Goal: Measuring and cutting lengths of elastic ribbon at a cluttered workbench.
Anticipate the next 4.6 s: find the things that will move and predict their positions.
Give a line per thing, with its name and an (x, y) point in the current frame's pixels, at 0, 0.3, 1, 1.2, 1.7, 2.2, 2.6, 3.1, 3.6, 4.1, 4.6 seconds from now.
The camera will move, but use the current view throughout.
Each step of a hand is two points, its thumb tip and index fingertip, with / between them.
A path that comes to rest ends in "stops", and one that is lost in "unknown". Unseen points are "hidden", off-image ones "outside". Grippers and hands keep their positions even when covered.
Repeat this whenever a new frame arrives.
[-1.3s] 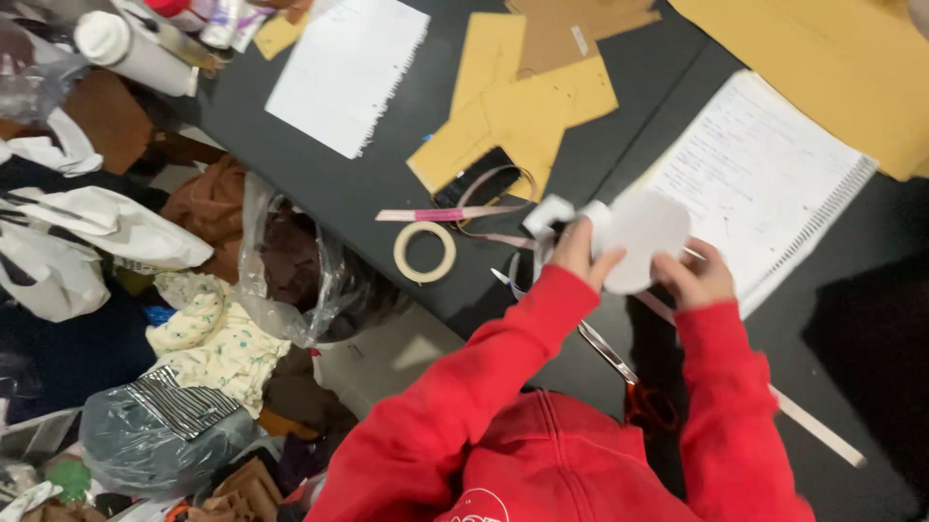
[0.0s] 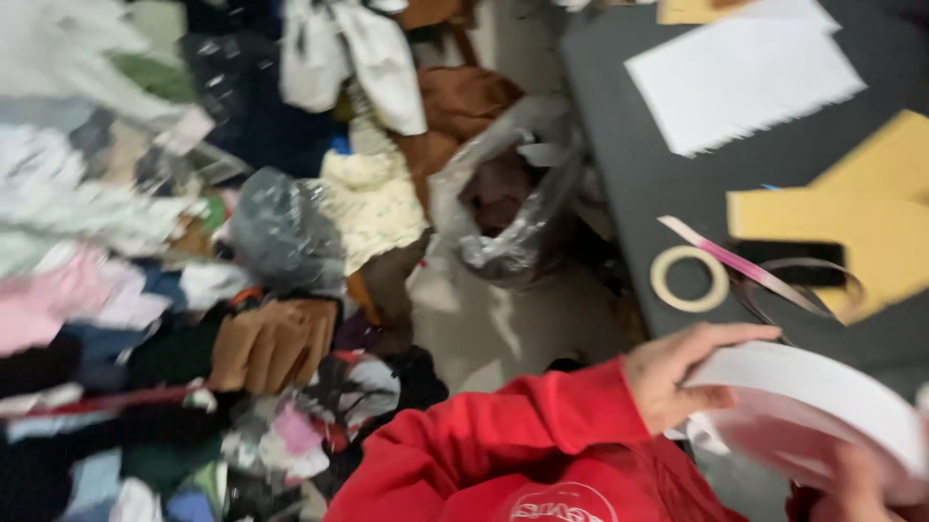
roll of white elastic ribbon: (806, 421) (743, 375) (675, 356) (669, 328) (660, 373) (646, 381) (645, 355) (645, 317) (655, 337) (661, 387) (661, 418)
left hand: (735, 402)/(758, 335) (689, 342)/(716, 302) (689, 377)/(684, 307) (628, 298)/(626, 264) (667, 341)/(683, 306) (669, 380)/(669, 333) (642, 328)/(651, 299) (590, 286)/(605, 266) (621, 311)/(633, 286) (655, 353)/(648, 318) (646, 373)/(658, 359)

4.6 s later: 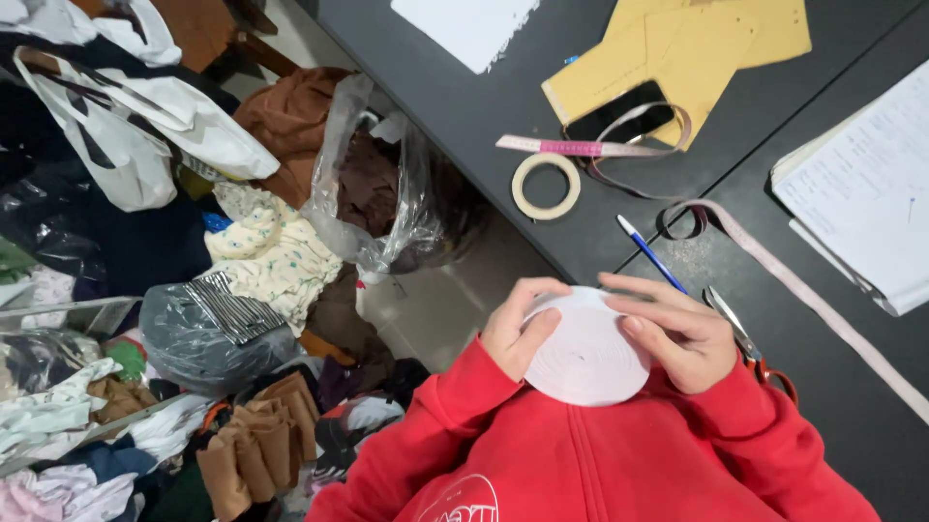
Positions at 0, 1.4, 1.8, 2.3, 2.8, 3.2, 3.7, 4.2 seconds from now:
roll of white elastic ribbon: (584, 348) (563, 355) (576, 353) (541, 348) stops
pink measuring tape: (688, 204) (688, 204) (670, 182) (679, 199) (679, 212) stops
left hand: (552, 314)/(560, 291) (555, 332)/(588, 325) (573, 321)/(605, 321) (537, 320)/(564, 316) (546, 317)/(571, 311) stops
right hand: (624, 320)/(608, 305) (873, 207)/(878, 209) (624, 177)/(630, 178) (631, 206)/(636, 211) (596, 285)/(590, 280) (588, 305)/(590, 293) (585, 305)/(586, 294) (568, 328)/(569, 300)

